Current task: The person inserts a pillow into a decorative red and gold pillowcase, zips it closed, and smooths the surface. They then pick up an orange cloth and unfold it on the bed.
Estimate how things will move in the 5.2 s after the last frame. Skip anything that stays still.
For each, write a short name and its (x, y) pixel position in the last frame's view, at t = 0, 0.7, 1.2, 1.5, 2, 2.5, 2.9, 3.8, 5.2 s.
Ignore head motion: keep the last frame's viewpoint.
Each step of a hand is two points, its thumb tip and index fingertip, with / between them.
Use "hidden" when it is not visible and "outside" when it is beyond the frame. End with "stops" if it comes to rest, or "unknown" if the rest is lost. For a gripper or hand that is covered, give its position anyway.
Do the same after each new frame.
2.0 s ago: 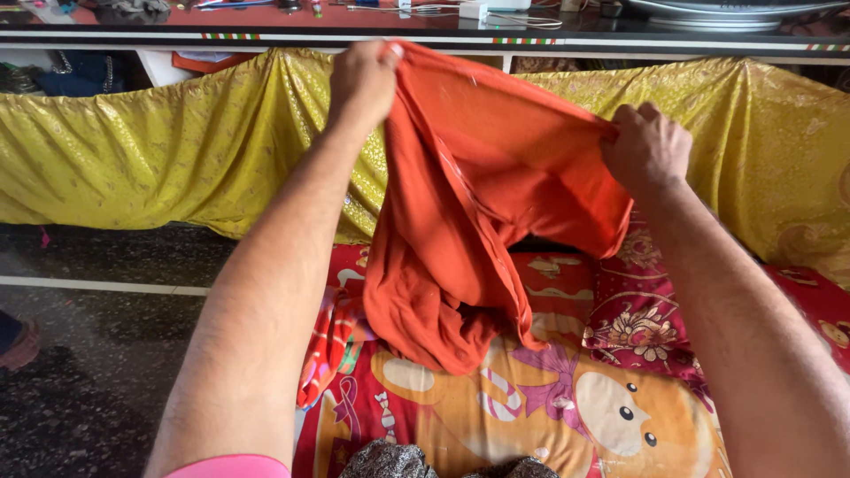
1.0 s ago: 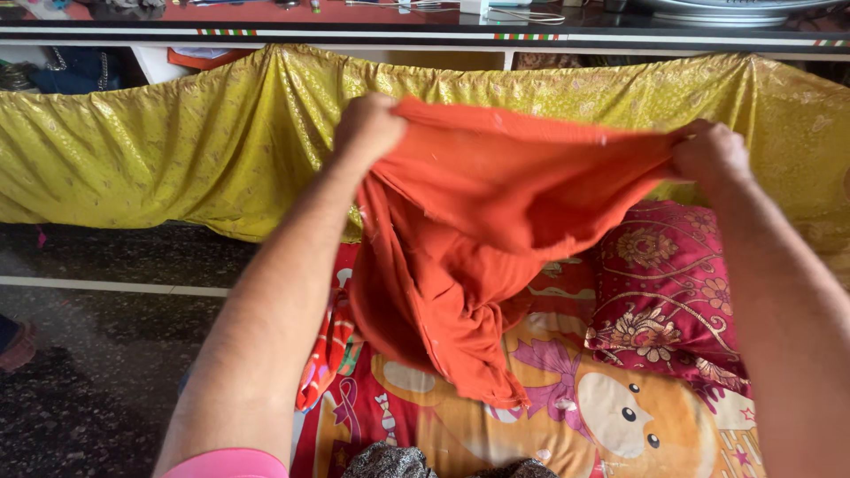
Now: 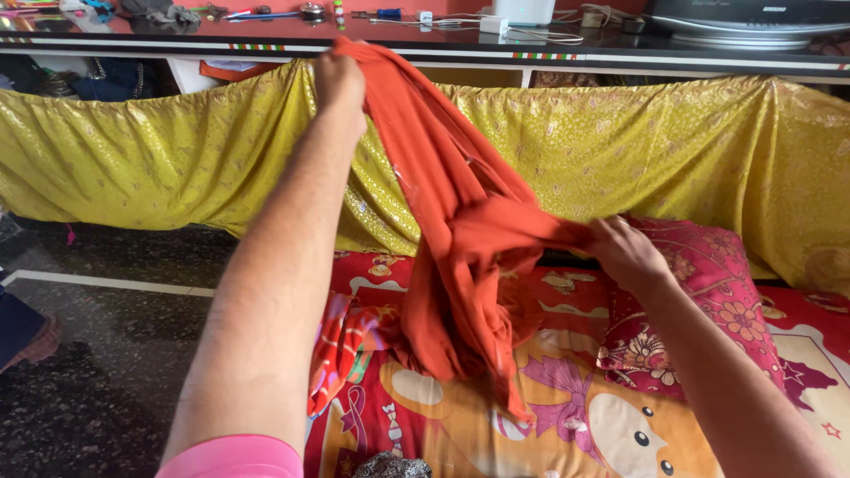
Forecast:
orange cloth: (458, 232) (470, 272) (517, 216) (546, 193) (506, 163) (491, 229) (516, 186) (502, 251) (533, 188)
left hand: (343, 55)/(354, 44) (515, 134)/(532, 128) (426, 176)/(418, 169) (401, 176)/(398, 188) (364, 67)/(367, 86) (388, 149)/(379, 153) (368, 51)/(359, 44) (420, 160)/(415, 157) (351, 102)/(337, 86)
right hand: (601, 251)/(585, 242) (510, 206)/(523, 153) (645, 53)/(629, 46) (784, 30)/(774, 15) (742, 82)/(737, 66) (701, 177)/(700, 161) (765, 130)/(771, 100) (630, 96)/(606, 84) (761, 134)/(752, 98)

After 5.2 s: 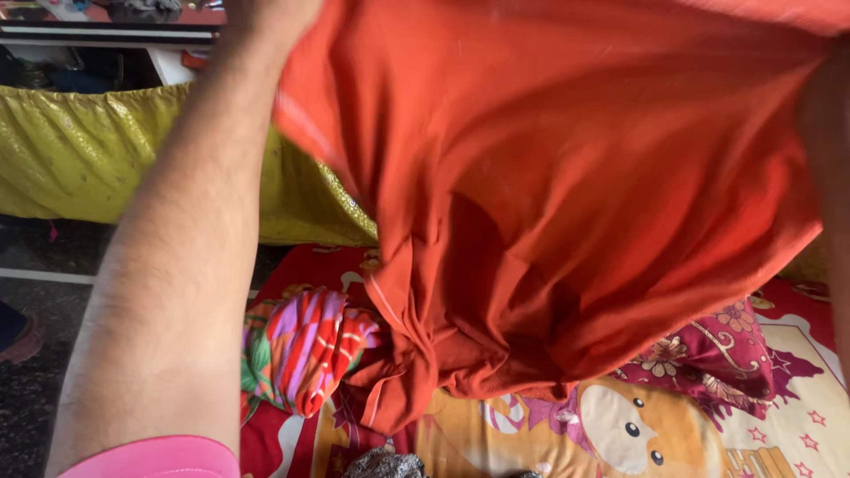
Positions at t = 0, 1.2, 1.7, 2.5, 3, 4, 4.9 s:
orange cloth: (531, 186) (566, 232) (524, 214) (492, 241) (494, 273) (499, 279) (447, 299)
left hand: (343, 97)/(329, 80) (470, 285)/(448, 277) (391, 180)/(402, 184) unknown
right hand: (763, 132)/(755, 95) (727, 51)/(710, 52) (713, 116)/(709, 116) (763, 167)/(756, 164) (760, 159)/(751, 153) (572, 161)/(571, 142) (479, 205)/(495, 160)

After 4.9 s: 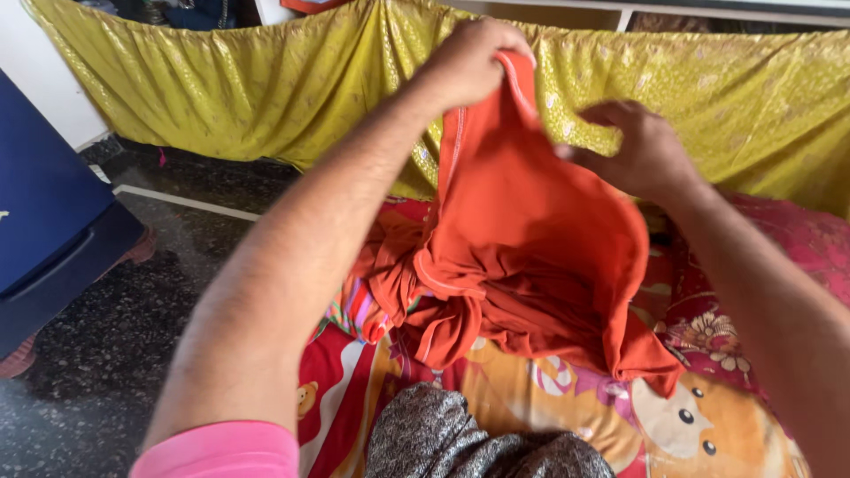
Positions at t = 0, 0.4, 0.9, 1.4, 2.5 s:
orange cloth: (511, 252) (513, 258) (520, 259) (520, 252) (534, 221)
left hand: (516, 60)/(537, 58) (536, 112)/(551, 104) (549, 102)/(528, 113) (555, 127)/(560, 57) outside
right hand: (561, 158)/(585, 112) (581, 110)/(575, 113) (558, 142)/(585, 125) (589, 119)/(608, 105) (655, 64)/(659, 50)

